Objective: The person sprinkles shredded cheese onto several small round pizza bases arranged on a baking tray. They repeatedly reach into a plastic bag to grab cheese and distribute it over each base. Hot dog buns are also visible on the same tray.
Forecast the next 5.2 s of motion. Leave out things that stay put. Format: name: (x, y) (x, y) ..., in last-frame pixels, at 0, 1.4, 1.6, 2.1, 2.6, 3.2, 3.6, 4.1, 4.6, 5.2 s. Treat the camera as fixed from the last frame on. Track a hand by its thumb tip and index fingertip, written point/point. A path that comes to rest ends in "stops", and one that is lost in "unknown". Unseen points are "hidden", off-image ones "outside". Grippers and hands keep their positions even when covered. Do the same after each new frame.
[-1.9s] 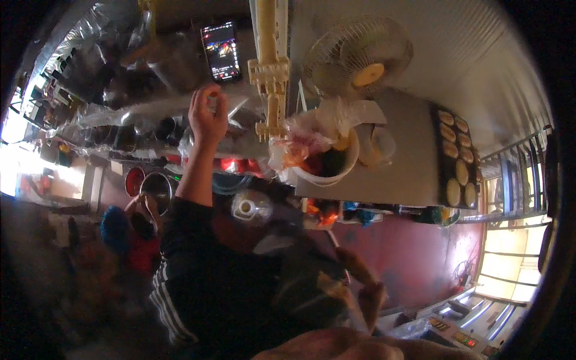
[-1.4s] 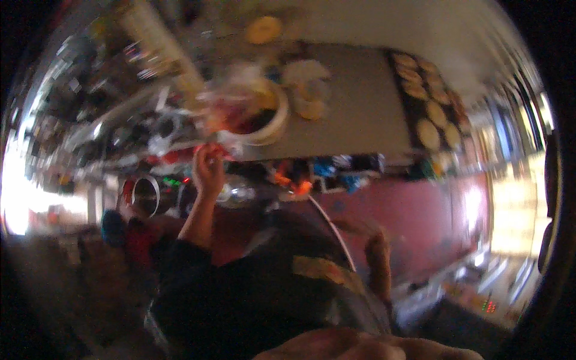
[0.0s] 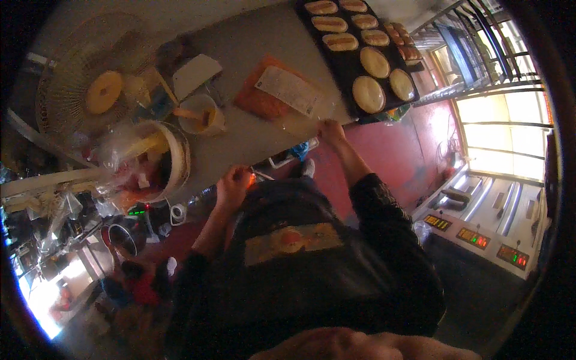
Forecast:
handful of orange topping pieces: hidden hidden hidden hidden hidden hidden (316, 100) (369, 88) (365, 89) (363, 90)
left hand: (245, 174)/(243, 171) (287, 166)/(282, 163) (278, 169)/(273, 168) (270, 171)/(267, 169) (285, 174)/(280, 174) (314, 181)/(308, 182) (301, 184)/(296, 183) (297, 181)/(293, 179) (312, 169)/(307, 168) (310, 169)/(305, 168)
right hand: (319, 122)/(319, 132) (301, 98)/(299, 89) (297, 93)/(295, 85) (305, 96)/(302, 87) (299, 103)/(294, 94) (296, 106)/(288, 97) (311, 103)/(308, 97) (363, 93)/(365, 89) stops

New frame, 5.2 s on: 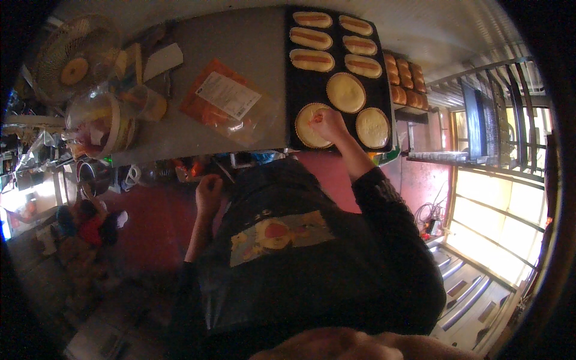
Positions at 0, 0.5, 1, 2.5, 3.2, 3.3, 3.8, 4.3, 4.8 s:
left hand: (219, 181)/(217, 178) (220, 181)/(218, 179) (219, 181)/(217, 178) (220, 181)/(219, 178) (217, 182)/(216, 179) (217, 183)/(215, 181) (209, 204)/(207, 201) stops
right hand: (312, 123)/(316, 119) (321, 116)/(326, 112) (330, 122)/(334, 119) (328, 121)/(332, 119) (299, 124)/(299, 119) (275, 129)/(273, 120) (225, 117)/(223, 106) (225, 119)/(222, 107) (227, 114)/(223, 101)

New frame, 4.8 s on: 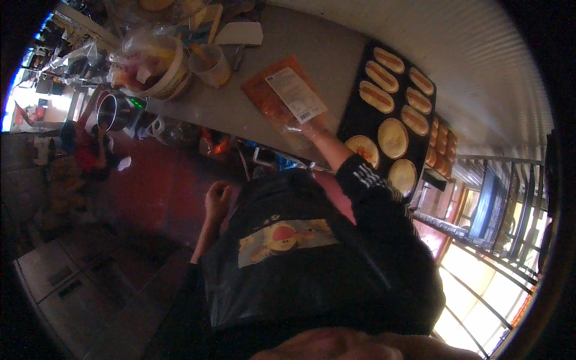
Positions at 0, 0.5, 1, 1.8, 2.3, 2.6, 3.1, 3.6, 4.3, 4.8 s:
handful of orange topping pieces: hidden hidden hidden (311, 128) (394, 133) stops
left hand: (229, 189)/(229, 187) (230, 189)/(229, 187) (229, 188)/(229, 186) (232, 188)/(231, 186) (240, 183)/(238, 180) stops
right hand: (287, 112)/(288, 98) (286, 112)/(288, 97) (294, 109)/(296, 99) (308, 127)/(310, 122) (383, 133)/(387, 127) (396, 131)/(397, 130) (393, 132)/(397, 132) (399, 129)/(397, 133) (400, 131)/(402, 132) (400, 130)/(403, 131)

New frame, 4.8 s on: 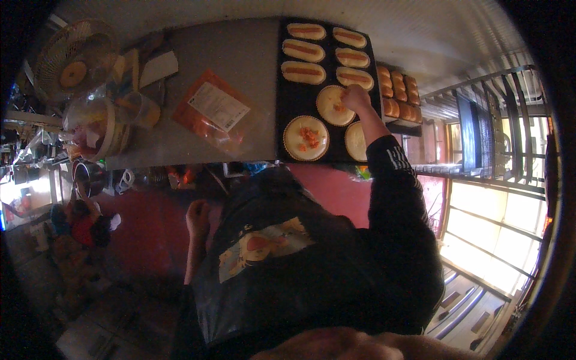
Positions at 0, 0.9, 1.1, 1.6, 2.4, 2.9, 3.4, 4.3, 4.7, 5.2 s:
left hand: (206, 206)/(205, 203) (207, 207)/(205, 204) (207, 207)/(206, 204) (209, 208)/(206, 206) (209, 208)/(207, 204) (208, 204)/(206, 201) (206, 200)/(204, 197) (209, 194)/(208, 192) stops
right hand: (342, 94)/(347, 94) (344, 97)/(349, 98) (345, 92)/(348, 95) (343, 95)/(346, 95) (350, 92)/(355, 97) (353, 106)/(354, 106) (341, 103)/(343, 101) (363, 131)/(368, 132) (362, 136)/(366, 137) (353, 122)/(355, 116)

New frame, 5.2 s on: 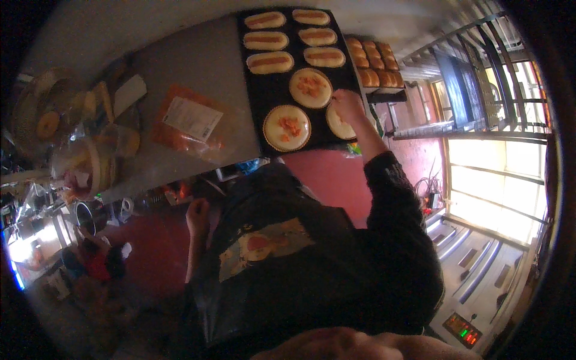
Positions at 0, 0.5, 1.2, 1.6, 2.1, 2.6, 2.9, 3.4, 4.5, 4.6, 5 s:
handful of orange topping pieces: hidden hidden hidden hidden hidden hidden hidden hidden (256, 128) (276, 112) (348, 112)
left hand: (205, 204)/(204, 201) (206, 211)/(205, 209) (203, 211)/(202, 208) (205, 207)/(203, 204) (202, 209)/(200, 206) (207, 229)/(205, 227) (210, 232)/(212, 230) (208, 232)/(208, 230) (202, 226)/(201, 224) (199, 224)/(199, 222) (208, 208)/(207, 206)
right hand: (333, 101)/(333, 95) (312, 96)/(314, 85) (328, 97)/(331, 93) (343, 114)/(345, 110) (268, 135)/(264, 125) (217, 147)/(220, 140) (236, 134)/(240, 130) (230, 122)/(234, 120) (255, 115)/(254, 119) (274, 98)/(274, 101) (344, 107)/(341, 105)

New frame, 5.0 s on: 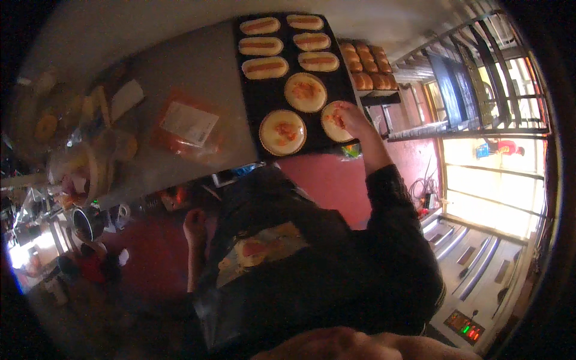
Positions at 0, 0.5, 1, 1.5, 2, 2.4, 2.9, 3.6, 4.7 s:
right hand: (335, 110)/(332, 109) (346, 112)/(350, 109) (341, 110)/(345, 108) (341, 113)/(345, 110) (346, 110)/(349, 107) (341, 108)/(346, 105) (347, 118)/(353, 116) (348, 125)/(350, 122) (328, 122)/(330, 122)

